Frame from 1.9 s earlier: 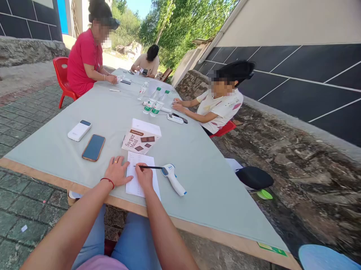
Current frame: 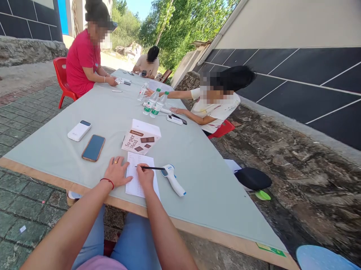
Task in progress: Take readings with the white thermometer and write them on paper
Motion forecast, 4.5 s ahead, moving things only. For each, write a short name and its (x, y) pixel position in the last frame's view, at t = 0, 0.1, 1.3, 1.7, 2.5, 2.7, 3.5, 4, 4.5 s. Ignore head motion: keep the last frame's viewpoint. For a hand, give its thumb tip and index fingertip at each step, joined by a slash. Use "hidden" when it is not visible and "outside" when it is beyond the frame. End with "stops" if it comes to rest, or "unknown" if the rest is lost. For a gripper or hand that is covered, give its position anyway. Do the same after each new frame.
white infrared thermometer: (174, 180) (174, 180) (174, 180) (174, 180) (171, 174) (172, 167) (154, 151) (145, 146) (149, 146)
black pen: (150, 168) (150, 168) (150, 168) (144, 173) (137, 169) stops
white Super Meal chocolate box: (141, 138) (141, 138) (141, 138) (141, 138) (142, 136) (132, 131) (128, 139) stops
left hand: (131, 177)/(129, 164) (132, 177)/(129, 164) (131, 177)/(129, 164) (131, 177)/(129, 164) (132, 145)/(128, 133) (125, 138)/(119, 132) (118, 146)/(114, 139) stops
right hand: (139, 167)/(136, 167) (138, 166)/(136, 167) (139, 167)/(137, 168) (144, 167)/(139, 161) (167, 179)/(170, 175) (162, 171)/(163, 168) (132, 157)/(132, 162) (128, 152)/(127, 156) (128, 152)/(127, 155)

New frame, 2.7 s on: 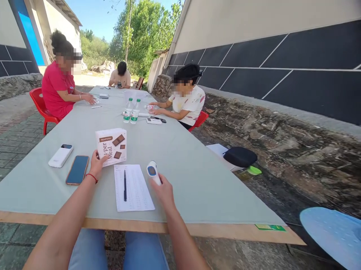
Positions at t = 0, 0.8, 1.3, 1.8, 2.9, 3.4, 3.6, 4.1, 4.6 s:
white infrared thermometer: (155, 175) (120, 171) (112, 167) (113, 168) hidden (154, 179) (159, 182) (158, 187) (158, 187)
black pen: (125, 185) (125, 185) (125, 185) (125, 185) (125, 185) (125, 185) (125, 185) (125, 185) (129, 178)
white Super Meal chocolate box: (112, 147) (109, 156) (109, 158) (110, 158) hidden (112, 156) (115, 153) (122, 148) (122, 148)
left hand: (109, 154)/(103, 149) (103, 164)/(100, 158) stops
right hand: (152, 179)/(153, 175) (116, 173)/(117, 179) (112, 169)/(113, 173) (112, 170)/(113, 173) (112, 199)/(112, 195) (154, 184)/(154, 176) (160, 188)/(159, 179) (134, 179)/(129, 175) (139, 174)/(137, 176)

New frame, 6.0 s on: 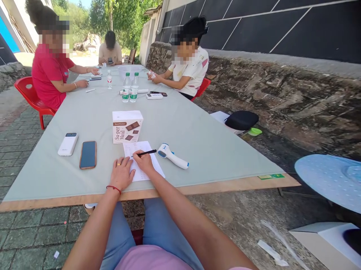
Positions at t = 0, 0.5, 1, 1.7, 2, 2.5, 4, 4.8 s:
white infrared thermometer: (173, 156) (173, 156) (173, 156) (173, 156) (173, 156) (173, 156) (173, 156) (168, 150)
black pen: (144, 153) (146, 153) (145, 153) (145, 153) (145, 153) (144, 153) (146, 153) (146, 162)
left hand: (134, 170)/(133, 161) (134, 170)/(134, 161) (134, 170)/(134, 161) (134, 170)/(133, 162) (134, 170)/(134, 162) (133, 170)/(134, 162) (133, 170)/(134, 162) (117, 140)/(107, 129)
right hand: (135, 155)/(133, 156) (135, 155)/(134, 156) (136, 155)/(134, 156) (135, 155)/(134, 156) (136, 155)/(134, 156) (136, 155)/(134, 156) (138, 154)/(136, 155) (160, 153)/(161, 146)

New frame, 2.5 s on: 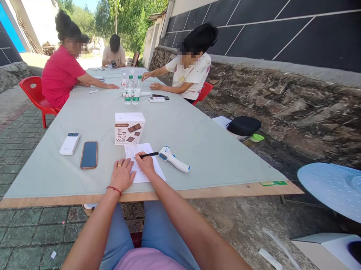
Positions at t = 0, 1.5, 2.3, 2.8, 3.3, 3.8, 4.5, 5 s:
white infrared thermometer: (173, 159) (173, 159) (169, 152) (169, 146) (147, 141) (144, 144) (145, 144) (157, 150)
black pen: (146, 154) (148, 155) (148, 164) stops
white Super Meal chocolate box: (129, 129) (129, 129) (128, 129) (123, 127) (128, 137) (128, 136) stops
left hand: (134, 172)/(135, 163) (134, 172)/(135, 163) (119, 141)/(109, 130) (118, 133)/(113, 131) (119, 141)/(116, 138) stops
right hand: (137, 157)/(136, 157) (139, 156)/(138, 157) (162, 155)/(162, 148) (162, 154)/(162, 153) (144, 145)/(142, 153) (137, 147)/(137, 154) (138, 147)/(138, 155) (145, 160)/(143, 163)

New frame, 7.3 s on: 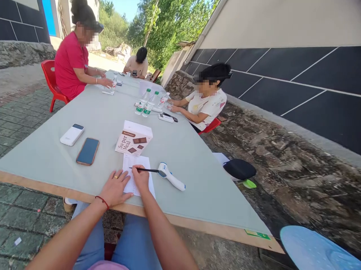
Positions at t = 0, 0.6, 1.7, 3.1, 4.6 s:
right hand: (134, 168)/(133, 168) (134, 169)/(132, 170) (135, 169)/(133, 169) (136, 169)/(134, 169) (165, 179)/(168, 172)

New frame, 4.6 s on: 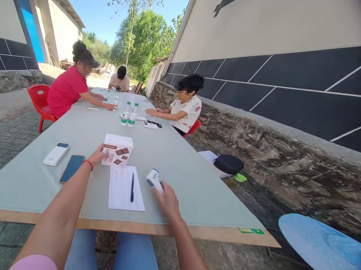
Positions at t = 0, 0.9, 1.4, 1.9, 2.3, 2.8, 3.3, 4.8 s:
white infrared thermometer: (156, 183) (116, 189) (116, 189) (116, 189) (125, 189) (152, 182) (150, 178) (157, 179)
white Super Meal chocolate box: hidden (112, 165) (113, 164) (112, 165) (114, 166) (120, 147) (117, 149) (116, 144)
right hand: (155, 189)/(158, 182) (110, 190)/(109, 193) (110, 189)/(109, 192) (110, 191)/(109, 193) (120, 194)/(121, 191) (155, 189)/(153, 181) (151, 183)/(150, 176) (159, 188)/(156, 178)

